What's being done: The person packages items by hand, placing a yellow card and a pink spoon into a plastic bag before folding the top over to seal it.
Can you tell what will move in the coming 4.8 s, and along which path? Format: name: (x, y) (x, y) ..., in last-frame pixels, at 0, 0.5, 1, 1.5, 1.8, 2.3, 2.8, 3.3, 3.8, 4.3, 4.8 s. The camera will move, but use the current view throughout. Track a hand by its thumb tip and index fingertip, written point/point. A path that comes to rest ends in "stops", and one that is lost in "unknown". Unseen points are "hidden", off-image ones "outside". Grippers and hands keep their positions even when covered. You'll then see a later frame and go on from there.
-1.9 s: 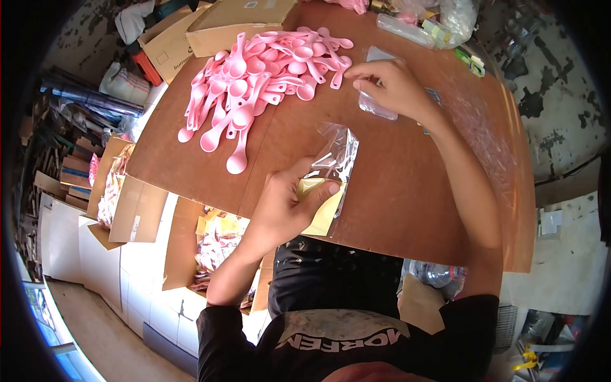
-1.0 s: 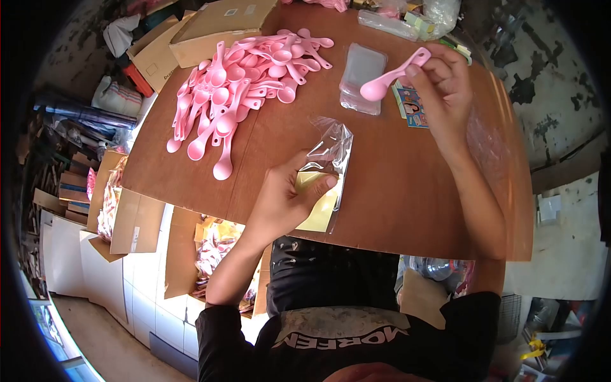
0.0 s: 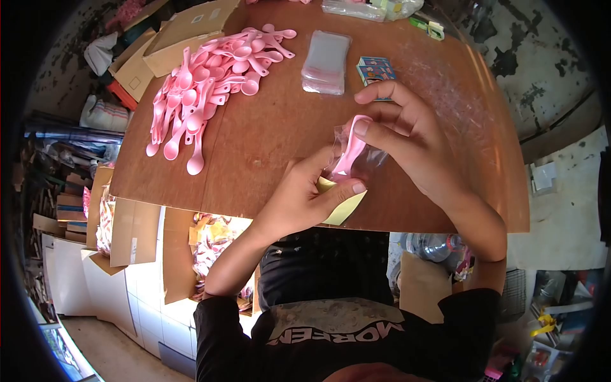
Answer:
clear plastic bag: (348, 170) (380, 138) (387, 133) (416, 126) (380, 104) (346, 149) (347, 150) (341, 160) (354, 175) (334, 134) (348, 120)
yellow card: (342, 202) (362, 165) (352, 172) (401, 153) (374, 121) (332, 189) (325, 189) (324, 190) (327, 200) (316, 170) (346, 144)
pink plastic spoon: (351, 153) (395, 121) (390, 132) (427, 122) (380, 106) (333, 166) (330, 166) (329, 169) (322, 160) (314, 150) (350, 118)
left hand: (354, 188)/(354, 161) (364, 184)/(358, 143) (362, 182)/(358, 168) (358, 189)/(341, 131) (351, 152)/(326, 98) (339, 131)/(345, 116) (338, 131)/(334, 101) (334, 142)/(338, 120) (345, 164)/(354, 141) (311, 121)/(310, 105) (328, 115)/(324, 80)
right hand: (358, 127)/(358, 103) (422, 89)/(425, 40) (418, 91)/(412, 70) (431, 69)/(432, 42) (398, 83)/(398, 55) (369, 105)/(370, 84) (355, 123)/(348, 91) (357, 120)/(356, 109) (380, 134)/(377, 129) (459, 71)/(459, 65) (369, 104)/(371, 87)

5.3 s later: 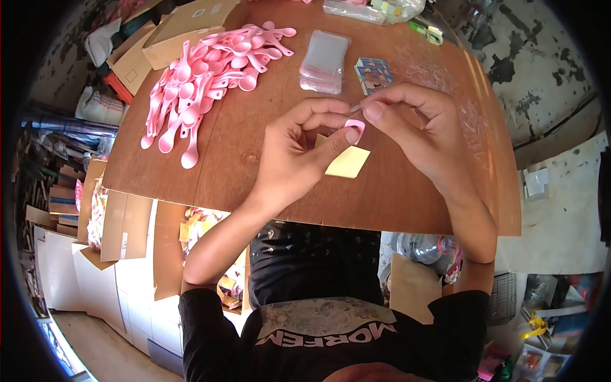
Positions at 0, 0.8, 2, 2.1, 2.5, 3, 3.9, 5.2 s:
clear plastic bag: (349, 138) (338, 149) (337, 158) (335, 160) hidden hidden hidden hidden
yellow card: (346, 160) (336, 174) (336, 172) (334, 175) hidden hidden hidden hidden
pink plastic spoon: (353, 132) (342, 145) (340, 142) (339, 144) hidden hidden hidden hidden
clear plastic bag: hidden hidden hidden hidden hidden (320, 63) (323, 68) (276, 64)
left hand: (352, 139)/(344, 109) (316, 130)/(323, 122) (325, 159)/(324, 137) (322, 166)/(319, 138) (227, 240)/(226, 226) (267, 237)/(283, 224) (302, 76)/(313, 60) (264, 69)/(260, 54)
right hand: (371, 112)/(368, 102) (363, 138)/(356, 127) (358, 158)/(359, 138) (354, 165)/(358, 141) (351, 84)/(348, 76) (325, 67)/(329, 64) (332, 62)/(327, 64) (395, 78)/(394, 71)

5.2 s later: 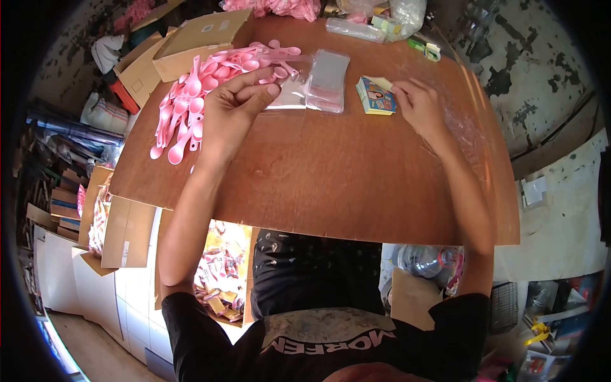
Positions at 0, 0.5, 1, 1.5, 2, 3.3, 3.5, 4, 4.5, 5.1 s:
clear plastic bag: (284, 84) (320, 125) (331, 146) (322, 161) (273, 169) (308, 177) (314, 175) (328, 173) (322, 163) (333, 169)
yellow card: (381, 86) (354, 95) (329, 154) (316, 173) (262, 199) (295, 202) (303, 201) (317, 203) (316, 186) (324, 196)
pink plastic spoon: hidden hidden (282, 64) (282, 64) (282, 64) (346, 114) (338, 136) (355, 135) (341, 134) (342, 159)
left hand: (274, 89)/(270, 74) (313, 123)/(311, 99) (336, 138)/(338, 112) (335, 142)/(336, 116) (281, 183)/(274, 152) (318, 190)/(313, 155) (328, 185)/(323, 150) (337, 180)/(338, 163) (321, 150)/(335, 144) (327, 149)/(343, 141)
right hand: (394, 96)/(393, 90) (397, 88)/(393, 78) (355, 136)/(350, 125) (342, 152)/(333, 144) (303, 75)/(301, 71) (375, 88)/(372, 69) (361, 108)/(360, 93) (381, 109)/(382, 97) (358, 112)/(362, 102) (346, 136)/(344, 127)

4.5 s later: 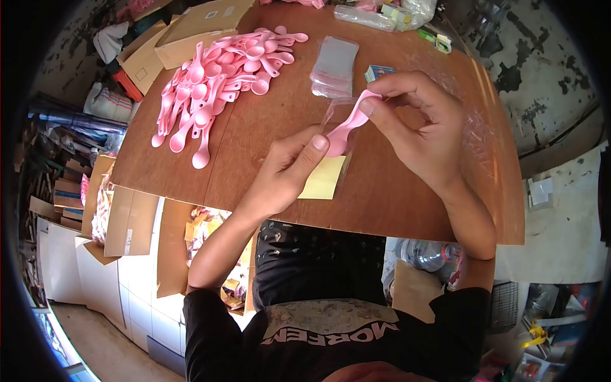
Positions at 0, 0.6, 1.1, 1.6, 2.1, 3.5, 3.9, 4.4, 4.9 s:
clear plastic bag: (329, 153) (341, 159) (353, 162) (342, 158) (343, 140) (345, 153) (343, 169) (344, 174) (297, 253)
yellow card: (322, 178) (330, 188) (330, 193) (331, 198) (329, 162) (342, 183) (340, 187) (340, 186) (288, 260)
pink plastic spoon: (350, 123) (350, 150) (357, 161) (349, 151) (347, 137) (354, 145) (354, 152) (355, 156) (306, 247)
left hand: (328, 140)/(344, 133) (335, 139)/(352, 130) (339, 145)/(351, 131) (324, 136)/(331, 111) (331, 119)/(335, 110) (332, 134)/(335, 127) (328, 142)/(333, 130) (326, 152)/(332, 144) (291, 252)/(296, 242)
right hand: (369, 100)/(374, 90) (355, 125)/(354, 116) (373, 126)/(371, 114) (468, 66)/(455, 70) (438, 81)/(436, 71) (363, 135)/(358, 126) (372, 147)/(365, 137) (375, 158)/(368, 150) (372, 155)/(371, 124)

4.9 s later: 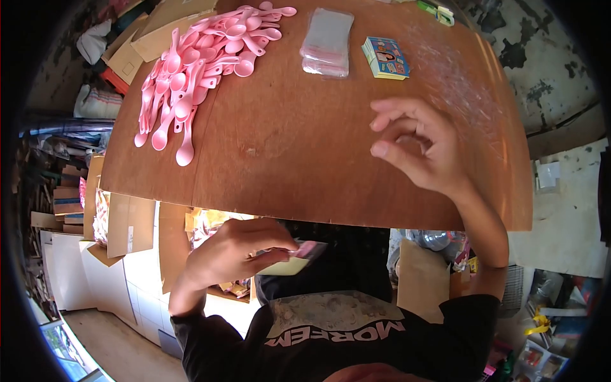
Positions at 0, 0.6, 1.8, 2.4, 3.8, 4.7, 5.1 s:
clear plastic bag: hidden hidden (310, 100) (319, 137) (329, 142) (343, 115) (343, 115)
yellow card: hidden hidden (402, 51) (354, 90) (369, 100) (352, 97) (352, 97)
clear plastic bag: hidden hidden (302, 103) (311, 144) (324, 150) (269, 98) (272, 101)
left hand: (287, 256)/(293, 246) (281, 314)/(302, 290) (299, 106)/(301, 105) (318, 136)/(322, 131) (330, 138)/(339, 126) (257, 89)/(262, 80) (270, 89)/(275, 81)
right hand: (377, 144)/(375, 107) (328, 46)/(330, 46) (446, 54)/(447, 46) (397, 75)/(397, 64) (413, 83)/(408, 76) (390, 69)/(392, 65) (404, 88)/(402, 74)

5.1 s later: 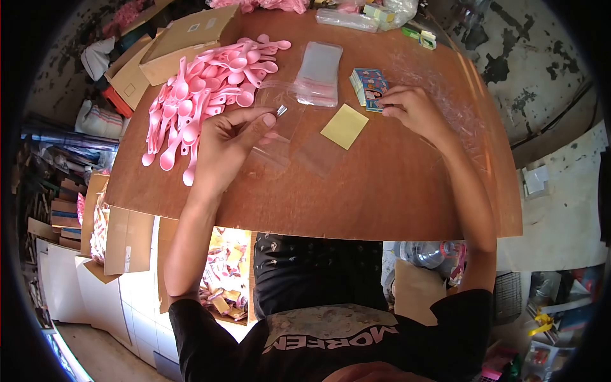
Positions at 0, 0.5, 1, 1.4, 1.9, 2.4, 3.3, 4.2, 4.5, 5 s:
clear plastic bag: (272, 129) (289, 130) (306, 166) (310, 164) (295, 168) (239, 167) (256, 162) (354, 174) (361, 170) (361, 165)
yellow card: (374, 91) (379, 63) (329, 130) (310, 170) (291, 180) (241, 194) (253, 190) (343, 202) (347, 197) (347, 188)
pink plastic spoon: hidden hidden hidden hidden hidden (252, 74) (332, 72) (364, 163) (369, 165) (365, 171)
left hand: (271, 119)/(274, 112) (280, 124)/(282, 118) (310, 149)/(311, 146) (321, 158)/(324, 148) (299, 156)/(302, 130) (247, 179)/(246, 159) (268, 165)/(266, 137) (360, 187)/(361, 154) (355, 147)/(361, 128) (353, 147)/(361, 126)
right hand: (386, 114)/(383, 102) (405, 77)/(405, 72) (360, 115)/(358, 106) (339, 157)/(332, 149) (319, 171)/(305, 154) (257, 83)/(256, 76) (356, 58)/(348, 58) (380, 143)/(374, 134) (377, 137)/(374, 123) (387, 128)/(388, 123)

